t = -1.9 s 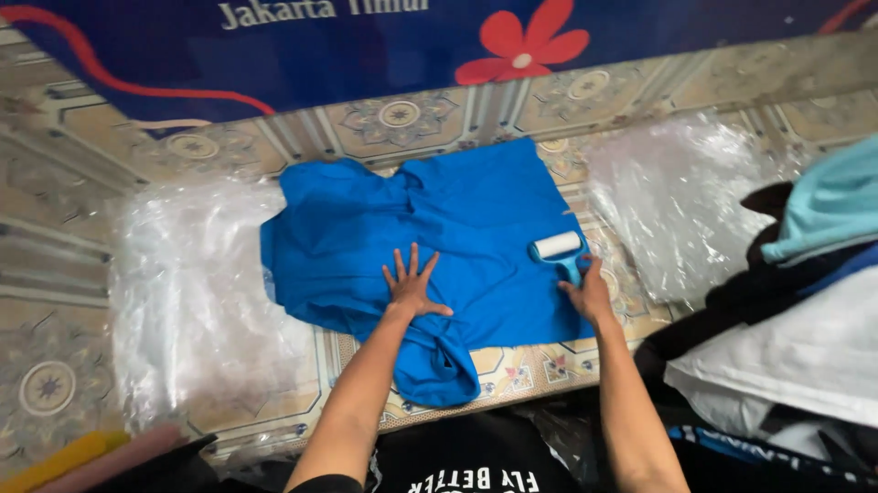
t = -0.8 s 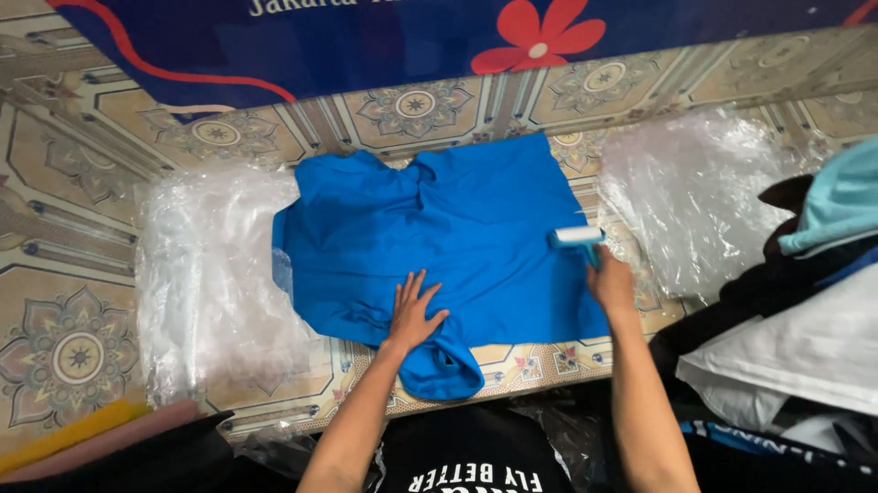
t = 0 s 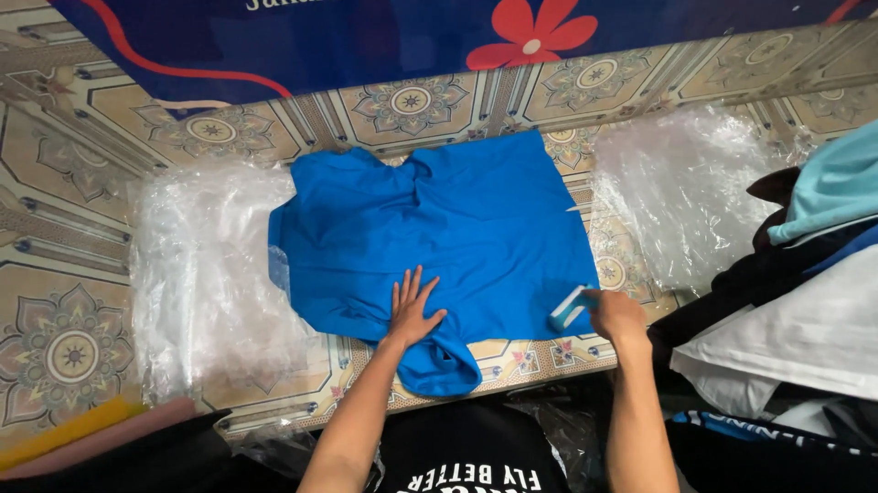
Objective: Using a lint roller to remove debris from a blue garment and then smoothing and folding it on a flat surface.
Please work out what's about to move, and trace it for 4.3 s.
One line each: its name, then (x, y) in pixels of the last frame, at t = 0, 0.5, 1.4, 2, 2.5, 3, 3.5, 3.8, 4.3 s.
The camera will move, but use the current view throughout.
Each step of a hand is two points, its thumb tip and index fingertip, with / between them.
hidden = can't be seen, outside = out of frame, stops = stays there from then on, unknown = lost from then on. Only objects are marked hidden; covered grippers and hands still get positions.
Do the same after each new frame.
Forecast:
blue shirt: (436, 249) (436, 249) (436, 249) (436, 249) (436, 249) (436, 249) (474, 239) (474, 249) (474, 249)
lint roller with light blue handle: (572, 308) (527, 303) (525, 283) (467, 300) (482, 257) (464, 244) (514, 235) (464, 246) (431, 250)
left hand: (446, 310)/(439, 277) (452, 307)/(457, 292) (442, 311)/(444, 297) (432, 310)/(432, 290) (432, 314)/(399, 265) (409, 258)/(387, 238) (434, 263)/(420, 228) (413, 299)/(397, 271) (434, 280)/(440, 286)
right hand: (594, 311)/(583, 293) (540, 312)/(540, 289) (558, 292)/(536, 276) (495, 297)/(479, 289) (517, 261)/(501, 250) (495, 259)/(486, 242) (551, 250)/(542, 232) (492, 261)/(483, 245) (446, 274)/(445, 257)

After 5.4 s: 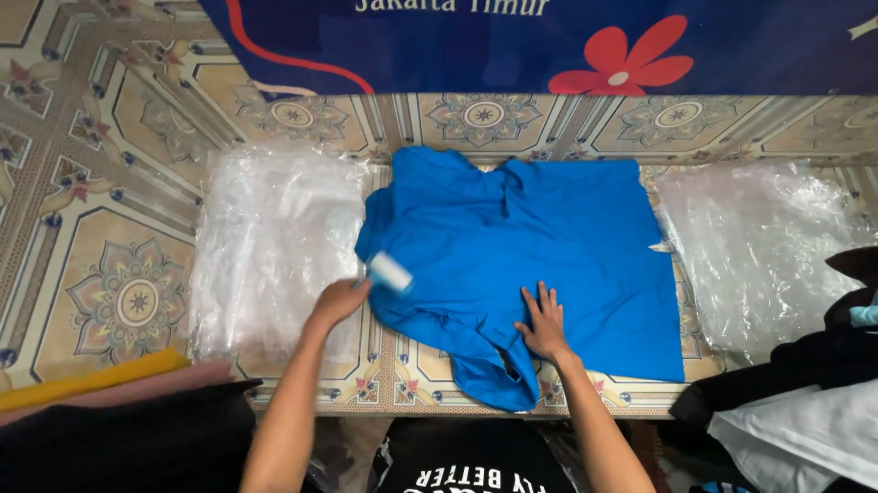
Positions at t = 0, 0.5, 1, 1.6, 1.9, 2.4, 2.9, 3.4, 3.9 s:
blue shirt: (521, 267) (521, 267) (521, 267) (521, 267) (521, 267) (520, 272) (503, 294) stops
lint roller with light blue handle: (388, 274) (379, 288) (481, 306) (516, 291) (534, 280) (555, 261) (559, 277) (573, 268) (617, 303)
left hand: (384, 277)/(369, 287) (360, 282)/(356, 290) (469, 302)/(460, 306) (498, 302)/(498, 301) (499, 320)/(508, 303) (440, 311)/(436, 304) (434, 293)/(428, 281) (448, 239)/(433, 214) (497, 310)/(492, 264)
right hand: (516, 323)/(521, 286) (516, 318)/(516, 297) (553, 319)/(541, 300) (515, 308)/(512, 323) (519, 305)/(532, 300) (560, 293)/(570, 276) (564, 309)/(573, 296) (575, 299)/(589, 279) (633, 318)/(637, 307)

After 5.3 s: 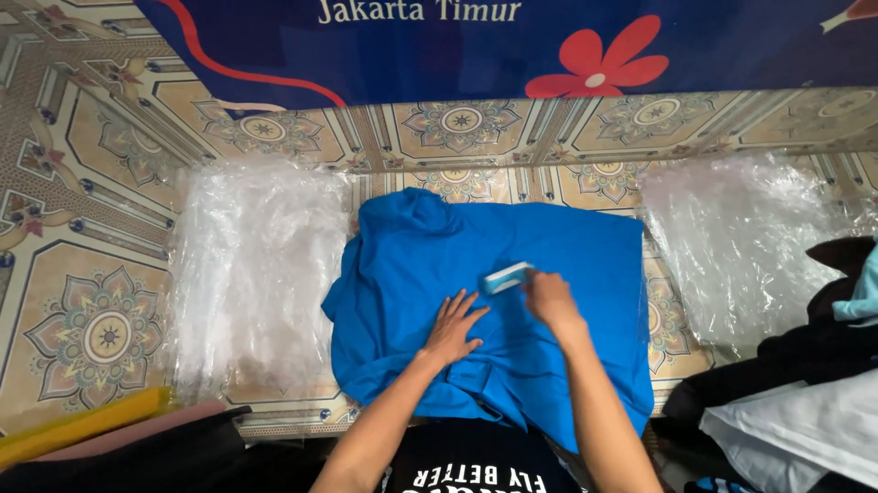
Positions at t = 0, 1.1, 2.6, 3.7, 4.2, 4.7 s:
lint roller with light blue handle: (510, 279) (606, 219) (459, 253) (496, 276) (439, 270) (466, 273)
left hand: (480, 342)/(490, 308) (478, 308)/(483, 293) (466, 334)/(474, 329) (417, 329)/(406, 291) (419, 325)/(397, 289) (342, 258)/(342, 256)
right hand: (529, 292)/(525, 274) (613, 250)/(616, 228) (506, 288)/(476, 257) (549, 310)/(518, 271) (493, 297)/(465, 270) (516, 296)/(493, 273)

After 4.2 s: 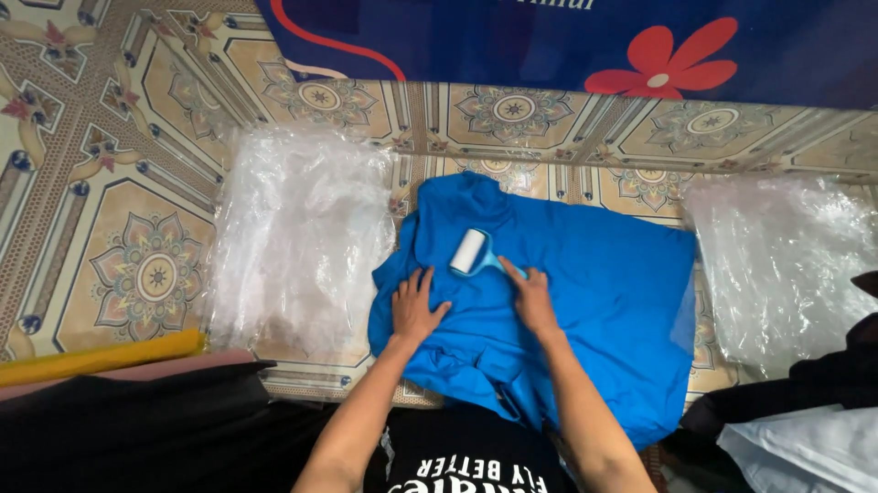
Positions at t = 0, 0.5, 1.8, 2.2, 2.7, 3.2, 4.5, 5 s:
blue shirt: (535, 304) (536, 302) (529, 303) (529, 303) (529, 303) (524, 318) (532, 323) (533, 305)
lint roller with light blue handle: (476, 255) (502, 261) (560, 245) (511, 225) (583, 293) (523, 306) (545, 311) (545, 311)
left hand: (448, 307)/(431, 269) (380, 233)/(380, 232) (483, 290)/(493, 269) (468, 290)/(475, 278) (483, 300)/(485, 275) (475, 306)/(476, 307) (474, 332)/(493, 297) (456, 210)/(439, 180)
right hand: (524, 289)/(500, 259) (547, 290)/(528, 265) (599, 275)/(582, 248) (548, 260)/(534, 228) (622, 332)/(614, 304) (559, 322)/(551, 303) (501, 237)/(506, 230) (581, 244)/(590, 232)

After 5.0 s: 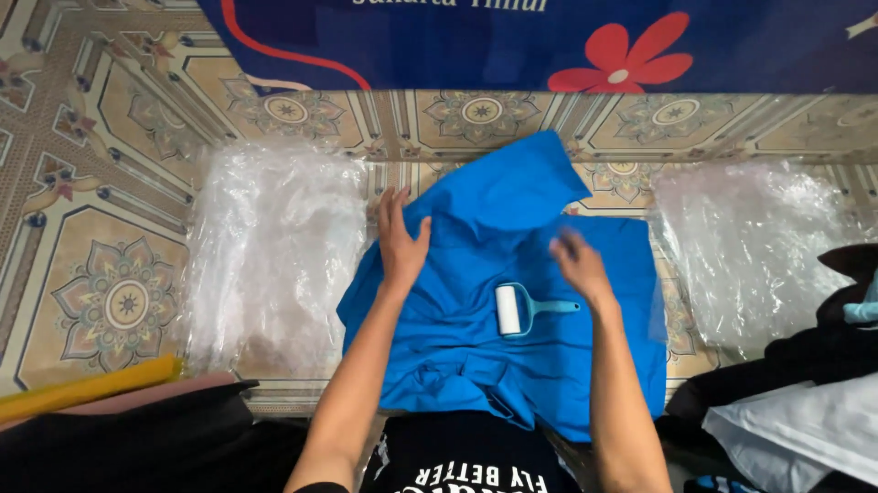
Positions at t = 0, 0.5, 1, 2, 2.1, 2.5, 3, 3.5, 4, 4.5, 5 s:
blue shirt: (501, 308) (501, 298) (501, 298) (501, 298) (501, 298) (501, 298) (501, 298) (497, 281) (499, 271) (503, 276) (507, 314)
lint roller with light blue handle: (519, 308) (518, 300) (463, 243) (543, 244) (573, 252) (569, 316) (581, 314) stops
left hand: (425, 217)/(406, 188) (484, 265)/(481, 225) (466, 311)/(473, 287) (462, 300)/(467, 273) (459, 287)/(462, 260) (439, 257)/(430, 226) (471, 322)/(471, 293) (449, 255)/(451, 250) (443, 212)/(428, 172) (436, 239)/(431, 219) (478, 296)/(471, 261)
right hand: (552, 242)/(561, 230) (544, 311)/(540, 296) (492, 261)/(477, 244) (585, 265)/(560, 239) (613, 272)/(589, 249) (615, 333)/(595, 314) (553, 281)/(559, 269) (582, 255)/(583, 229) (582, 229)/(584, 209) (625, 265)/(623, 252) (609, 331)/(608, 316)

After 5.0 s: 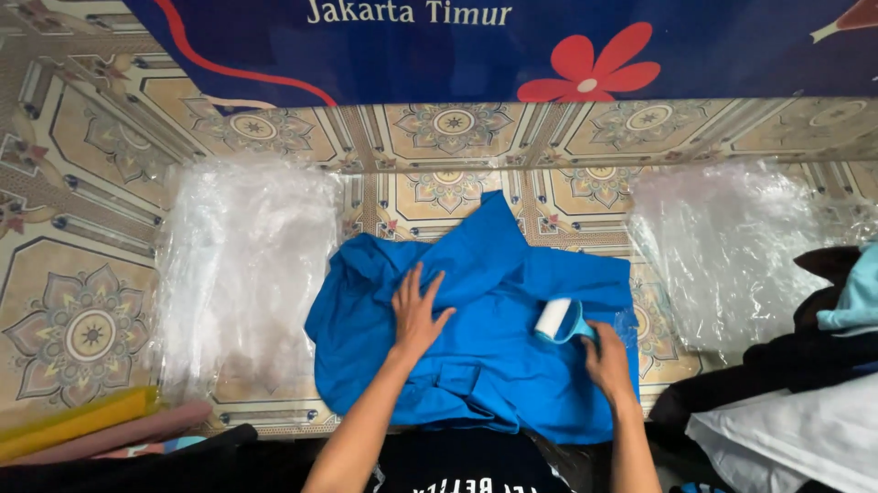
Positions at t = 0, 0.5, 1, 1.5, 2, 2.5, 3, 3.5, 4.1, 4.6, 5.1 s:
lint roller with light blue handle: (562, 322) (534, 312) (555, 316) (571, 326) (547, 276) (626, 300) (602, 268) (602, 271) (547, 299) (540, 279) (557, 281)
left hand: (451, 311)/(442, 275) (408, 264)/(405, 256) (449, 312)/(429, 269) (449, 278)/(450, 280) (462, 309)/(468, 292) (468, 307)/(455, 271) (508, 352)/(521, 324) (520, 356)/(538, 343) (466, 336)/(462, 306) (440, 319)/(427, 293) (431, 296)/(417, 286)
right hand: (584, 339)/(583, 324) (558, 324)/(547, 305) (577, 333)/(572, 315) (596, 342)/(593, 322) (568, 307)/(570, 283) (646, 326)/(644, 301) (605, 291)/(615, 279) (603, 300)/(614, 283) (556, 315)/(560, 300) (553, 326)/(557, 298) (596, 309)/(582, 282)

